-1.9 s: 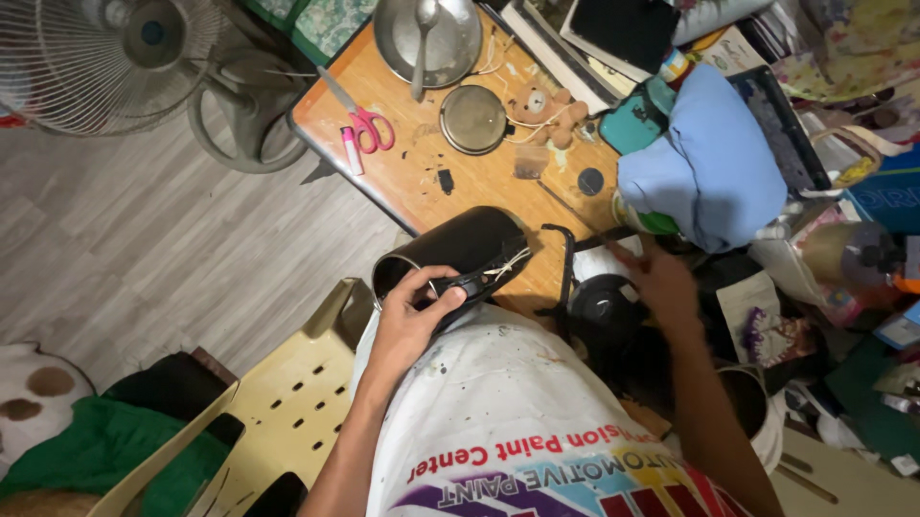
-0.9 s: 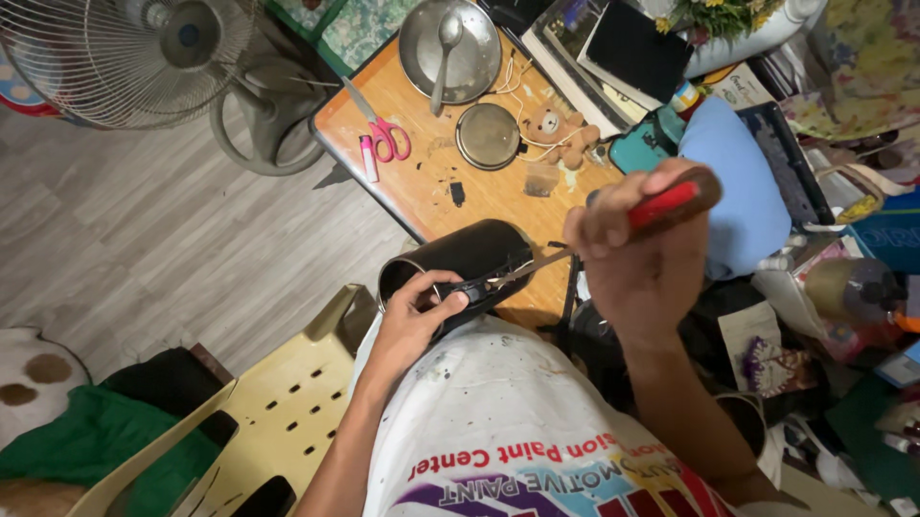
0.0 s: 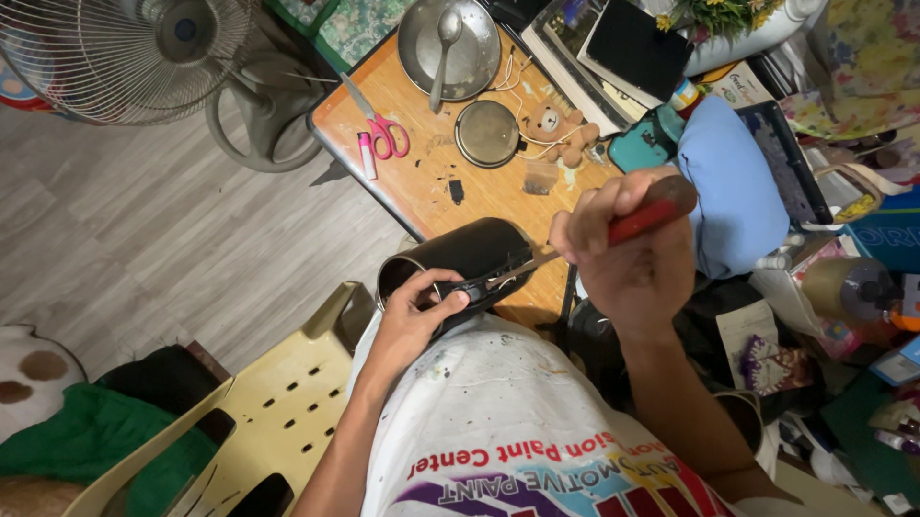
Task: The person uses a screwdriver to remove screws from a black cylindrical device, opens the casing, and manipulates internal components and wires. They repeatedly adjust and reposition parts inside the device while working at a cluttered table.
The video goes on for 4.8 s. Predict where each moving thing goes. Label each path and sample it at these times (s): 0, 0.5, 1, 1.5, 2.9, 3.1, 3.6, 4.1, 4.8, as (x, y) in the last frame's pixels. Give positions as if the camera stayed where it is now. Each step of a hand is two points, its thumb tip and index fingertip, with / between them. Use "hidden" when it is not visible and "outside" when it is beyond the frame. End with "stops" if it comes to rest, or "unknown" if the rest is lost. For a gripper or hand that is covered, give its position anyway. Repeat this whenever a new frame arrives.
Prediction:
red-handled screwdriver: (589, 238) (572, 268) (554, 283) (544, 296) (559, 289) (552, 293) (534, 306) (546, 311) (577, 309)
left hand: (465, 298)/(461, 287) (464, 299)/(460, 288) (460, 297)/(457, 287) (460, 297)/(457, 287) (456, 296)/(453, 287) (454, 296)/(452, 288) (450, 296)/(448, 287) (466, 316)/(460, 293) (474, 321)/(473, 299)
right hand: (685, 213)/(626, 219) (661, 263)/(600, 251) (595, 310)/(614, 230) (554, 310)/(570, 261) (564, 286)/(574, 249) (582, 302)/(574, 262) (543, 347)/(535, 302) (561, 318)/(561, 293) (618, 319)/(624, 287)

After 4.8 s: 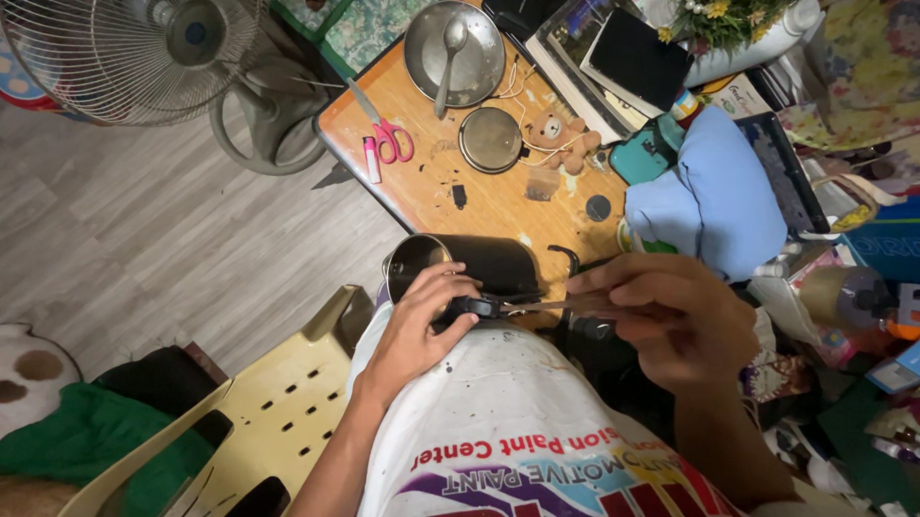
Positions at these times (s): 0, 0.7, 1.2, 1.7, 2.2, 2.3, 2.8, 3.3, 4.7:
red-handled screwdriver: (578, 304) (585, 302) (575, 307) (579, 310) (579, 312) (579, 312) (582, 310) (588, 310) (546, 309)
left hand: (475, 320)/(474, 298) (473, 310)/(479, 295) (473, 315)/(470, 299) (471, 313)/(448, 290) (453, 302)/(462, 281) (449, 302)/(463, 283) (470, 305)/(467, 284) (466, 309)/(471, 282) (467, 293)/(473, 266)
right hand: (619, 314)/(625, 282) (639, 316)/(641, 289) (647, 315)/(645, 295) (663, 333)/(660, 302) (664, 345)/(663, 307) (664, 344)/(662, 304) (666, 334)/(666, 304) (670, 338)/(667, 302) (571, 354)/(552, 307)

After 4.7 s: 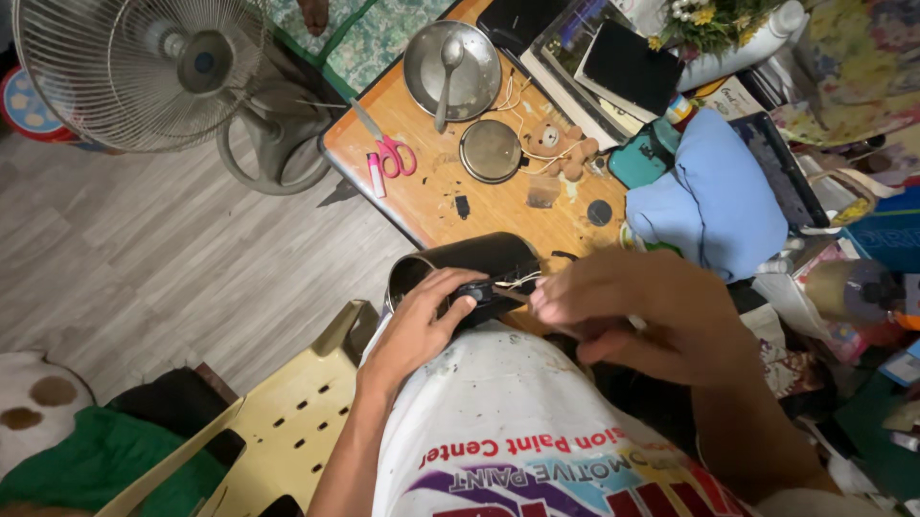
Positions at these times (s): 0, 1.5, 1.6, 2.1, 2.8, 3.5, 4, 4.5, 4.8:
black cylindrical electric kettle: (464, 273) (468, 269) (469, 270) (470, 268) (474, 264) (473, 270) (485, 270) (484, 260) (483, 259)
red-handled screwdriver: (549, 310) (582, 325) (578, 325) (593, 333) (648, 259) (622, 242) (605, 216) (597, 205) (582, 206)
curved black plastic handle cover: (565, 257) (565, 257) (565, 257) (565, 257) (565, 257) (565, 257) (565, 257) (565, 257) (590, 256)
left hand: (472, 300)/(477, 274) (481, 281)/(490, 271) (485, 282)/(493, 271) (482, 280)/(493, 269) (479, 271)/(485, 260) (477, 269)/(482, 252) (500, 265)/(507, 242) (509, 268)/(504, 234) (505, 267)/(498, 232)
right hand: (575, 353)/(555, 307) (575, 326)/(556, 305) (574, 323)/(562, 294) (566, 347)/(568, 289) (624, 289)/(652, 245) (616, 274)/(634, 279) (583, 263)/(603, 249) (571, 250)/(583, 232) (557, 256)/(565, 246)

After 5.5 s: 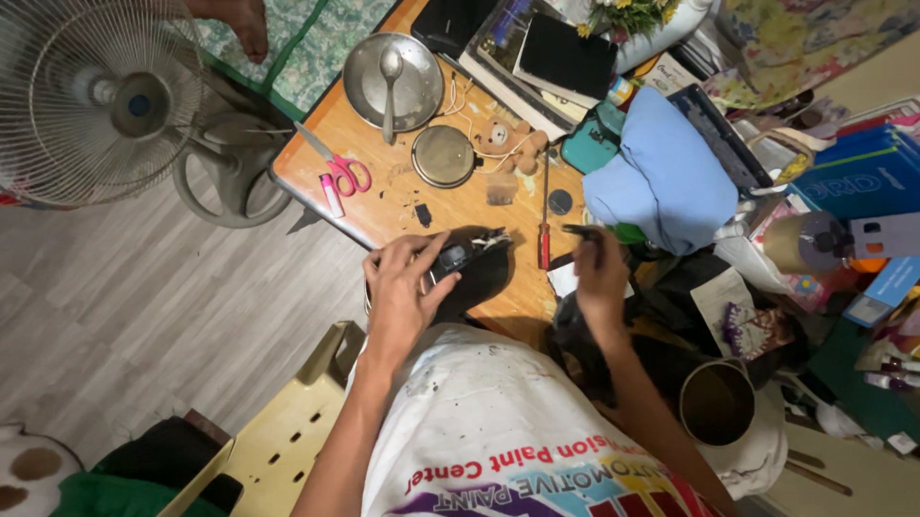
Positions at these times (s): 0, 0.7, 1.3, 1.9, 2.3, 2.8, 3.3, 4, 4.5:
black cylindrical electric kettle: (443, 273) (433, 289) (432, 291) (435, 290) (436, 290) (430, 292) (431, 293) (446, 290) (452, 286)
curved black plastic handle cover: (594, 251) (466, 269) (465, 271) (462, 265) (462, 262) (455, 262) (449, 254) (452, 273) (460, 293)
left hand: (458, 280)/(446, 234) (462, 299)/(423, 235) (467, 301)/(441, 250) (461, 289)/(441, 262) (451, 286)/(435, 265) (445, 286)/(431, 257) (429, 289)/(407, 263) (426, 291)/(419, 253) (466, 309)/(457, 286)
right hand: (583, 242)/(582, 232) (483, 279)/(461, 251) (487, 280)/(464, 257) (484, 266)/(461, 245) (480, 272)/(462, 239) (465, 264)/(461, 237) (477, 252)/(468, 235) (474, 295)/(478, 269) (473, 309)/(473, 282)

